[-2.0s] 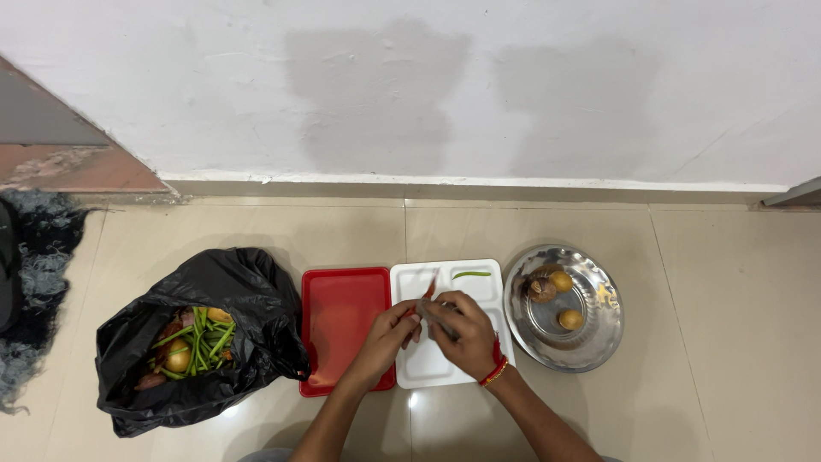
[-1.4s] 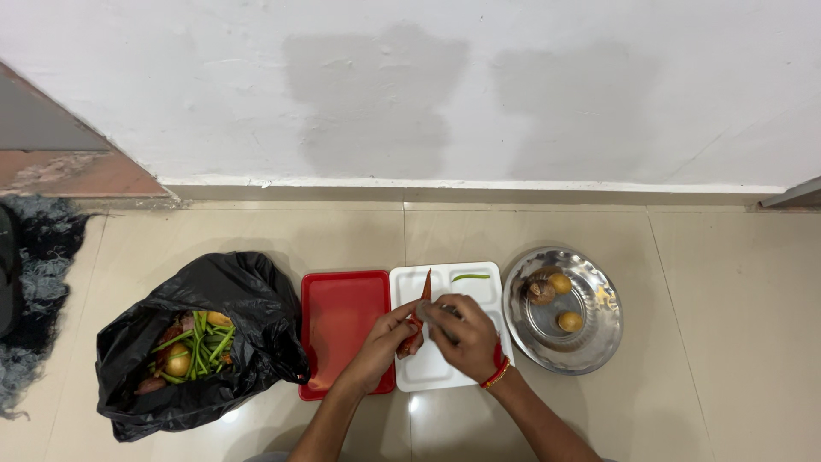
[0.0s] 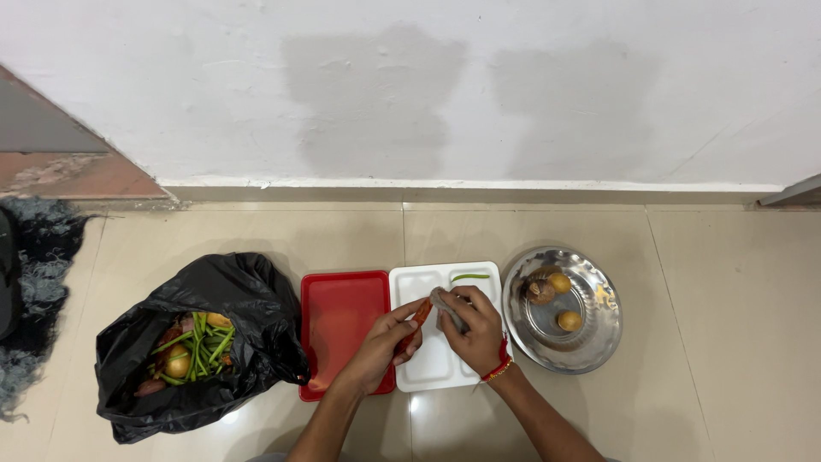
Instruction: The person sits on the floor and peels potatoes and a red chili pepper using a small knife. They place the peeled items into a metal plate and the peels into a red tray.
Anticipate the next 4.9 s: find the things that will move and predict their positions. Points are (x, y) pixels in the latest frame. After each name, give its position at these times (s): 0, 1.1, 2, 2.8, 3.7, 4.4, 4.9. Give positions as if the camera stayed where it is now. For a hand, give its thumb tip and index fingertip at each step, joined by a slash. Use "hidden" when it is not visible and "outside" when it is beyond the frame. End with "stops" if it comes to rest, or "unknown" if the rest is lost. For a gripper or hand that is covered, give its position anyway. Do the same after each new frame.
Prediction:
thin red carrot-like vegetable: (416, 322) (429, 320) (417, 309) (420, 311) (422, 314) (417, 306) (414, 308)
small gray scraping tool: (446, 308) (458, 301) (427, 317) (439, 311) (440, 306) (434, 314) (447, 304)
left hand: (415, 320)/(433, 299) (429, 333)/(438, 321) (410, 320)/(423, 317) (413, 324)/(431, 307) (414, 326)/(432, 306) (409, 322)/(428, 302) (411, 313)/(425, 311)
right hand: (441, 315)/(438, 295) (453, 302)/(454, 287) (430, 327)/(421, 310) (437, 319)/(432, 297) (440, 320)/(425, 305) (437, 323)/(420, 311) (445, 316)/(429, 300)

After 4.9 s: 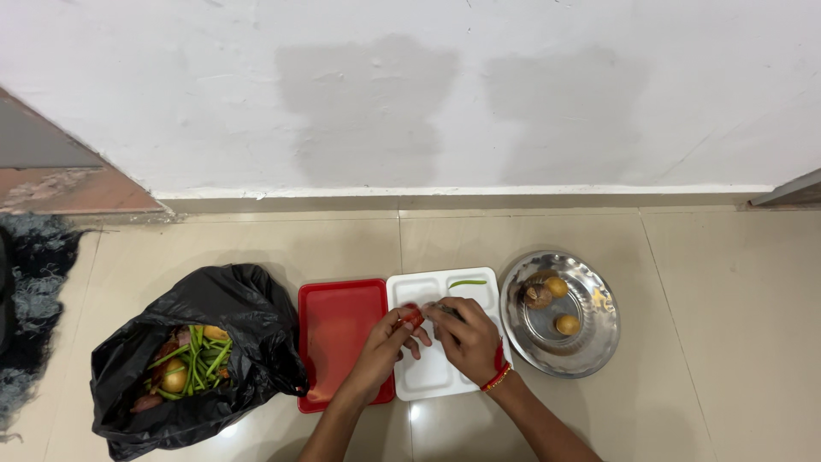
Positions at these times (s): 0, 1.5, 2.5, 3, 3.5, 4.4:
thin red carrot-like vegetable: (409, 317) (414, 332) (421, 337) (411, 323) (420, 320) (417, 315)
left hand: (407, 322)/(421, 320) (410, 335)/(427, 308) (420, 342)/(438, 322) (405, 324)/(424, 323) (412, 324)/(427, 334) (406, 320)/(422, 333)

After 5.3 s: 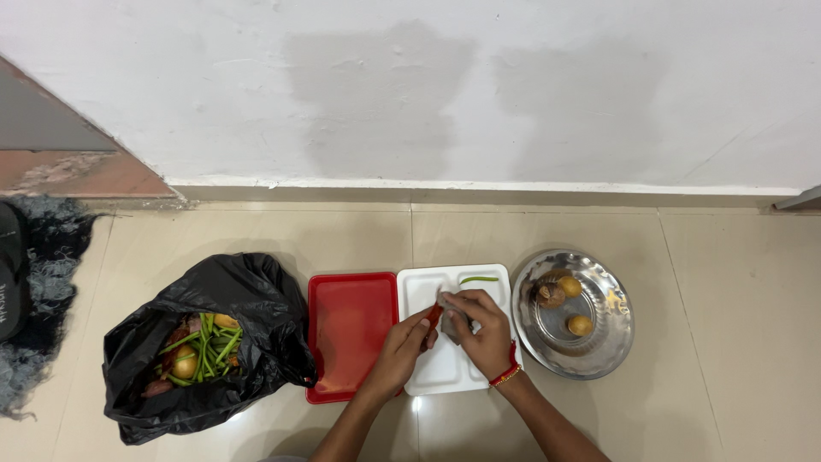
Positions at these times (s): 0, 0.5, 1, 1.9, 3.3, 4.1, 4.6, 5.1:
left hand: (423, 320)/(444, 323) (419, 315)/(442, 314) (427, 323)/(440, 317) (428, 330)/(443, 320) (426, 328)/(441, 307) (427, 324)/(446, 307) (424, 331)/(443, 302) (417, 330)/(435, 303)
right hand: (451, 313)/(444, 293) (439, 323)/(431, 306) stops

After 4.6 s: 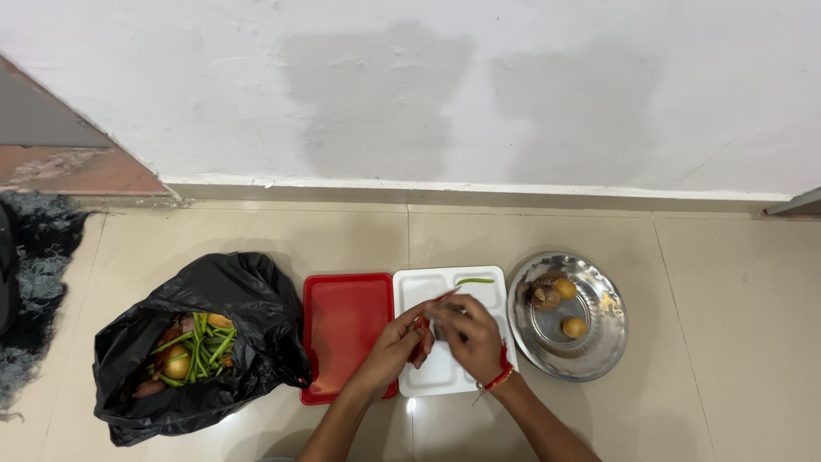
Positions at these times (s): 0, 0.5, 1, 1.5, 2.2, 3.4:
left hand: (418, 332)/(438, 303) (412, 330)/(430, 304) (410, 338)/(437, 301) (413, 329)/(432, 300) (413, 333)/(433, 303) (434, 347)/(441, 325)

